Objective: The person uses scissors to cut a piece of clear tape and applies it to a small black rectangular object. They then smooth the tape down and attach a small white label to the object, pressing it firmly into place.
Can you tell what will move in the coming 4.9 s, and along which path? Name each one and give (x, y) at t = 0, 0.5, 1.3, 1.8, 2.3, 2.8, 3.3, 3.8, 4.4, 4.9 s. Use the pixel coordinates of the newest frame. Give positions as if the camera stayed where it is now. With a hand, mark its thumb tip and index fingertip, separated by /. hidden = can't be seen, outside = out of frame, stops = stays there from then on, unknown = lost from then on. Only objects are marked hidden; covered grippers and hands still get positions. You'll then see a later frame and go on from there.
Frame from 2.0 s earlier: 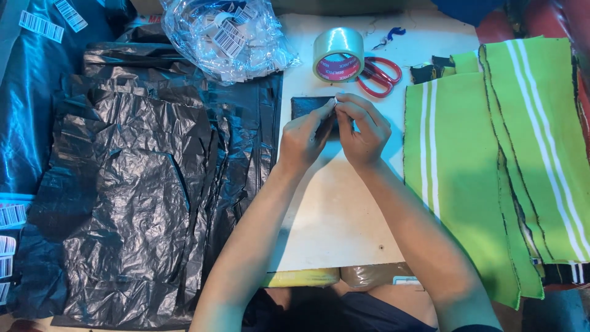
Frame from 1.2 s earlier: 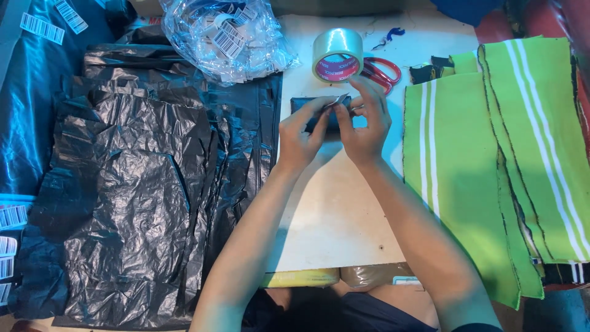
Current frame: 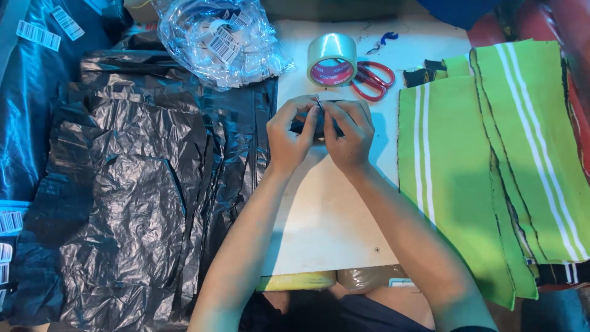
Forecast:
small white barcode label: (318, 102) (316, 104) (317, 105) (318, 105) (317, 106) (316, 121) (323, 105) (332, 100) stops
left hand: (318, 106)/(318, 105) (315, 108)/(318, 102) (315, 109)/(317, 107) (316, 109)/(319, 107) (315, 109)/(318, 97) (304, 110)/(314, 115) (318, 110)/(322, 107) (323, 112)/(326, 107) stops
right hand: (328, 107)/(319, 103) (327, 108)/(315, 105) (327, 110)/(317, 107) (328, 109)/(318, 106) (329, 110)/(318, 107) (328, 113)/(319, 119) (329, 106)/(325, 105) stops

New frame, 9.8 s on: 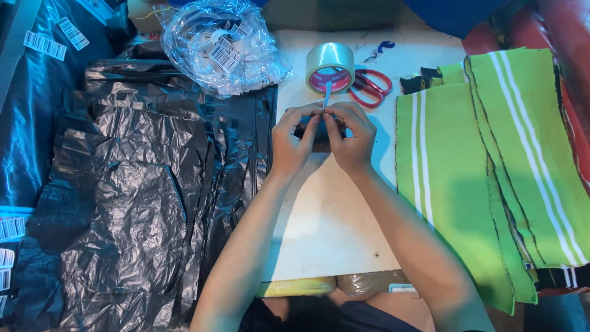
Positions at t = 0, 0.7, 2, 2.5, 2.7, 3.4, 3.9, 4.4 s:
small white barcode label: (327, 95) (329, 105) (336, 99) (331, 98) (331, 99) (321, 109) (321, 101) (320, 98)

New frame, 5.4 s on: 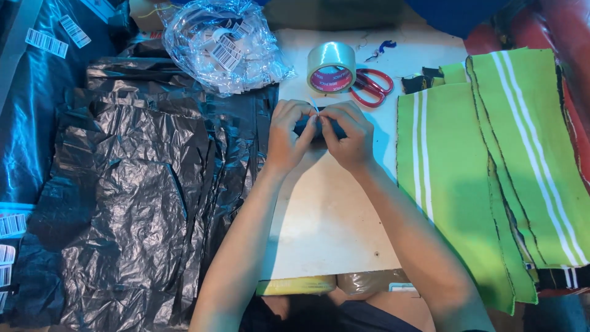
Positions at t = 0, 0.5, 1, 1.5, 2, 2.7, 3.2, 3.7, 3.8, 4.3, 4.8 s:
small white barcode label: (315, 106) (313, 106) (313, 103) (317, 97) (320, 98) (324, 96) stops

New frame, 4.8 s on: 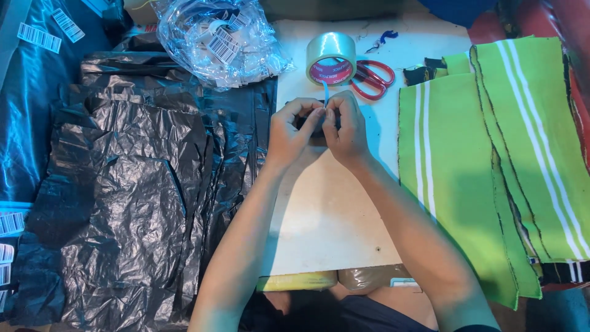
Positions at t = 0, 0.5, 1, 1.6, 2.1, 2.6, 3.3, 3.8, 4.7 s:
small white barcode label: (326, 95) (325, 105) (320, 107) (319, 106) (320, 108) (324, 108) (297, 98) (293, 97) (297, 99)
thin peeled label backing strip: hidden (330, 94) (327, 96) (324, 95) (333, 102) (347, 104) (360, 88) (355, 88) (350, 89)
left hand: (318, 112)/(321, 110) (310, 108)/(316, 110) (307, 109)/(309, 110) (317, 111)/(319, 111) (312, 108)/(313, 107) (312, 108)/(315, 105) (291, 97)/(296, 93) (285, 96)/(288, 92) (290, 97)/(294, 94)
right hand: (329, 108)/(326, 111) (335, 106)/(331, 112) (343, 96)/(333, 102) (325, 108)/(327, 108) (335, 108)/(338, 106) (348, 104)/(349, 103) (368, 96)/(363, 92) (359, 94)/(355, 97) (352, 101)/(344, 95)

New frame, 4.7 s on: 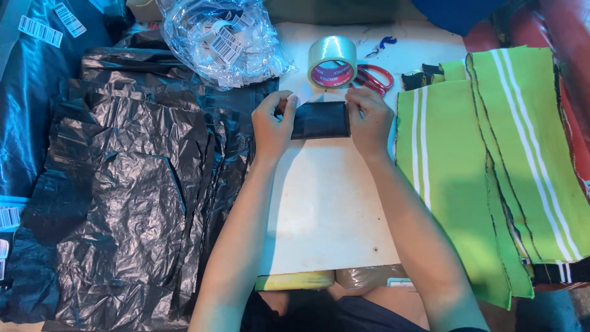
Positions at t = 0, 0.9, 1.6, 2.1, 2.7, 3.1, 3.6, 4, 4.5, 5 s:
small white barcode label: (299, 98) (311, 92) (321, 103) (320, 97) (315, 101) (313, 98) stops
thin peeled label backing strip: (351, 89) (384, 50) (376, 47) stops
left hand: (291, 96)/(296, 93) (301, 99)/(299, 91) (309, 103)/(315, 96) (305, 99)/(313, 93) (311, 103)/(314, 99) (311, 104)/(314, 97) (309, 101)/(314, 96) (307, 102)/(313, 95) stops
right hand: (352, 101)/(345, 95) (398, 36)/(403, 21) (329, 101)/(331, 100) (330, 97)/(335, 89) (319, 105)/(317, 103) (312, 110)/(312, 98) (309, 113)/(309, 103) stops

